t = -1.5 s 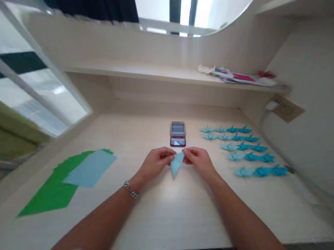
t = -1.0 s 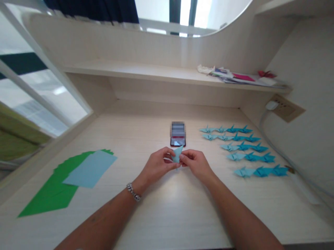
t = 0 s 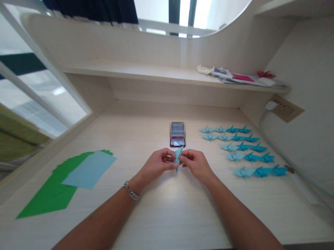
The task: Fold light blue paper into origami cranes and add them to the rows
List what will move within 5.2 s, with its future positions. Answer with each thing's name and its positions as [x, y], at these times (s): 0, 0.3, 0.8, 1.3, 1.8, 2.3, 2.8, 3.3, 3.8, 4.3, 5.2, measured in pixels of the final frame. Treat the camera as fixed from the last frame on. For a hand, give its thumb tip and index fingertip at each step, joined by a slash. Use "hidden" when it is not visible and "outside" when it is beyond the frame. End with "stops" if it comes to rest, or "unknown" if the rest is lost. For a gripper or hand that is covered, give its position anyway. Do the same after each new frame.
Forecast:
light blue folded origami paper: [178, 156] [179, 154] [179, 156] [180, 159] [180, 160] [180, 161] [181, 161] [181, 163] [180, 165] [176, 158] [177, 155]
left hand: [179, 167]/[175, 159] [179, 164]/[177, 158] [173, 151]/[174, 150] [176, 156]/[178, 154] [175, 157]/[178, 153] [176, 158]/[177, 153] [176, 157]/[176, 152] [175, 161]/[177, 152] [176, 161]/[176, 154] [173, 155]/[172, 150] [178, 158]/[177, 150]
right hand: [179, 158]/[177, 158] [182, 159]/[180, 155] [184, 159]/[178, 157] [180, 159]/[178, 155] [182, 158]/[180, 155] [181, 159]/[180, 156] [181, 159]/[180, 156] [181, 159]/[181, 156] [179, 161]/[179, 157] [180, 158]/[179, 154] [183, 154]/[182, 147]

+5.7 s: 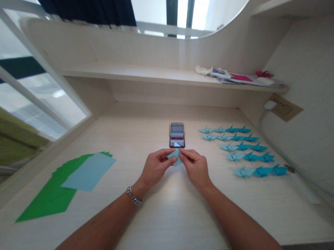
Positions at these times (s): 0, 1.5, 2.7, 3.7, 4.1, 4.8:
left hand: [177, 160]/[177, 151] [179, 161]/[180, 156] [183, 166]/[181, 161] [177, 157]/[176, 157] stops
right hand: [182, 155]/[178, 149] [179, 156]/[178, 152] [184, 151]/[187, 151] [174, 162]/[177, 162] [177, 157]/[181, 162] [181, 154]/[182, 157]

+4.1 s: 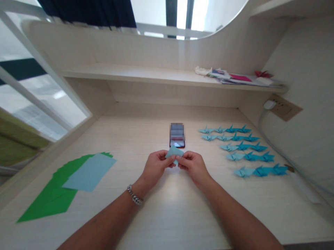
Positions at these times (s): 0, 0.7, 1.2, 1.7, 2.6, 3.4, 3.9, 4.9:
light blue folded origami paper: [175, 153] [174, 156] [173, 158] [173, 156] [173, 155] [174, 161] [174, 165] [173, 167]
left hand: [177, 158]/[177, 158] [178, 160]/[177, 160] [175, 156]/[174, 158] [172, 152]/[172, 155] [168, 149]/[169, 147] [173, 155]/[175, 157] [173, 159]/[174, 158] [171, 161]/[172, 159]
right hand: [177, 157]/[181, 162] [181, 154]/[183, 157] [176, 157]/[179, 161] [173, 162]/[177, 169] [175, 160]/[179, 167] [178, 156]/[178, 158] [176, 161]/[175, 159] [176, 165]/[176, 160]

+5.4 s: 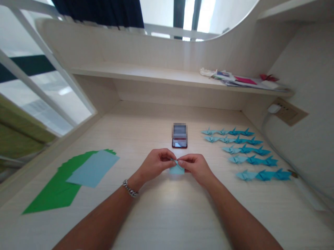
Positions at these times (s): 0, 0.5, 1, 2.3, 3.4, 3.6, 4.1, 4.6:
light blue folded origami paper: [177, 167] [178, 166] [177, 166] [175, 166] [177, 163] [177, 158] [177, 157] [177, 155]
left hand: [176, 163]/[177, 161] [175, 159]/[178, 158] [177, 159]/[177, 154] [177, 158]/[177, 154] [181, 155]/[178, 150] [183, 151]/[180, 146] [181, 148]/[176, 144] [179, 146]/[174, 142]
right hand: [178, 163]/[177, 162] [179, 162]/[178, 161] [178, 161]/[176, 159] [176, 163]/[178, 161] [177, 160]/[180, 164] [178, 155]/[180, 158] stops

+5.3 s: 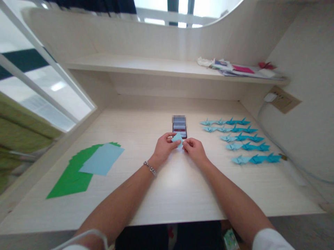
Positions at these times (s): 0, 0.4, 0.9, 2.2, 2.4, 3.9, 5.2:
light blue folded origami paper: [178, 140] [180, 146] [178, 148] [175, 148] [177, 150] [179, 150] [178, 152]
left hand: [181, 141]/[177, 134] [183, 150]/[180, 143] [181, 151]/[179, 146] [177, 146]/[176, 144] [178, 147]/[177, 146] [180, 149]/[180, 149] [180, 148]/[180, 148]

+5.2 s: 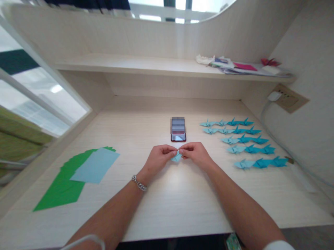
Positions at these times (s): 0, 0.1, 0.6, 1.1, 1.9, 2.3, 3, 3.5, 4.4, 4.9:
right hand: [179, 152]/[178, 152] [179, 152]/[178, 152] [179, 149]/[179, 146] [179, 149]/[179, 150] [179, 151]/[179, 154] [178, 150]/[179, 154] [178, 150]/[178, 154] [180, 156]/[178, 157] [180, 153]/[181, 156] [187, 149]/[188, 151]

